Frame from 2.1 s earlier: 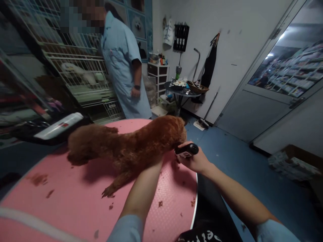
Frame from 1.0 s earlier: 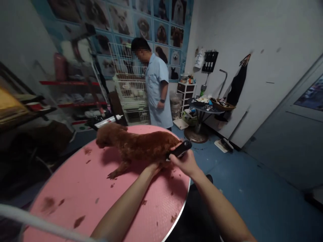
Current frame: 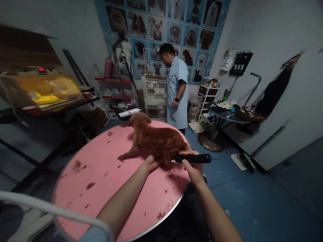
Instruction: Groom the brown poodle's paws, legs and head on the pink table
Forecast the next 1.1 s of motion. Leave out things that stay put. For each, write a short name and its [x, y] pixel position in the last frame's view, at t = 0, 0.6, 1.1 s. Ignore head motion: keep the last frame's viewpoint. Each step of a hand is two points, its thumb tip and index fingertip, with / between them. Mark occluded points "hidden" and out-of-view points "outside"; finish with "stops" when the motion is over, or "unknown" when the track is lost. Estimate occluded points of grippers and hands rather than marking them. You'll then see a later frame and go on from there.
black electric clipper: [192, 159] [159, 172] [153, 169]
left hand: [161, 151]/[164, 147] [146, 140]/[154, 140] [148, 138]/[153, 139]
right hand: [181, 162]/[183, 157] [154, 171]/[155, 164] [154, 169]/[148, 162]

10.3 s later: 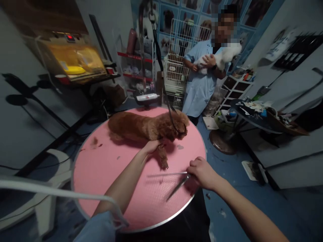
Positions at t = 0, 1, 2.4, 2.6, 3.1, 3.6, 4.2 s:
brown poodle: [147, 128] [141, 120] [142, 118] [145, 117] stops
curved steel grooming scissors: [178, 188] [164, 171] [176, 176] [180, 188] [177, 163] [176, 166] [177, 173]
purple metal comb: [168, 177] [168, 187] stops
left hand: [167, 140]/[163, 142] [146, 128]/[142, 139] [157, 126]/[151, 134] [155, 127]/[151, 135] [156, 129]/[151, 136] [158, 129]/[153, 136] [161, 126]/[158, 134]
right hand: [190, 171]/[188, 172] [165, 174]/[161, 170] [174, 189]/[178, 192] [186, 211]/[177, 208] [190, 160]/[175, 172] [189, 166]/[175, 177] [187, 181]/[174, 185]

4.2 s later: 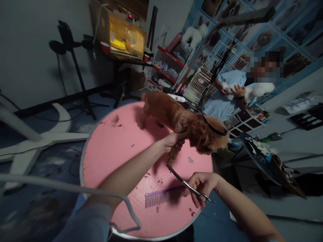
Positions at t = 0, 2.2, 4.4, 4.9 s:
brown poodle: [179, 118] hidden hidden [174, 124]
curved steel grooming scissors: [190, 187] [181, 190] [189, 168] [183, 160]
right hand: [205, 201]/[185, 199] [181, 216]/[179, 203] [188, 166]/[178, 173] [177, 157]/[175, 161]

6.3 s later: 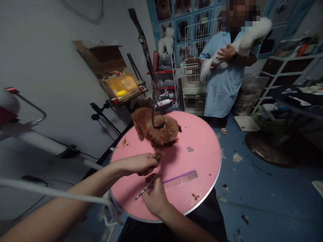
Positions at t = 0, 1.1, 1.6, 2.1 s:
curved steel grooming scissors: hidden [158, 173] [167, 168] [167, 167]
left hand: [156, 168]/[150, 169] [150, 172]/[145, 171] [148, 171]/[146, 172] [146, 170]/[145, 172]

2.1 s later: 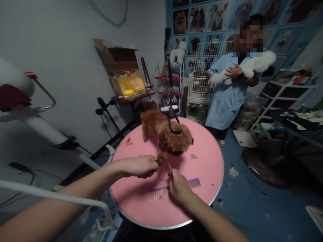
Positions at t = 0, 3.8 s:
brown poodle: [164, 131] [151, 130]
curved steel grooming scissors: [170, 171] [201, 163]
left hand: [156, 170]/[153, 172] [167, 135]/[164, 143]
right hand: [173, 179]/[169, 178] [201, 172]/[204, 177]

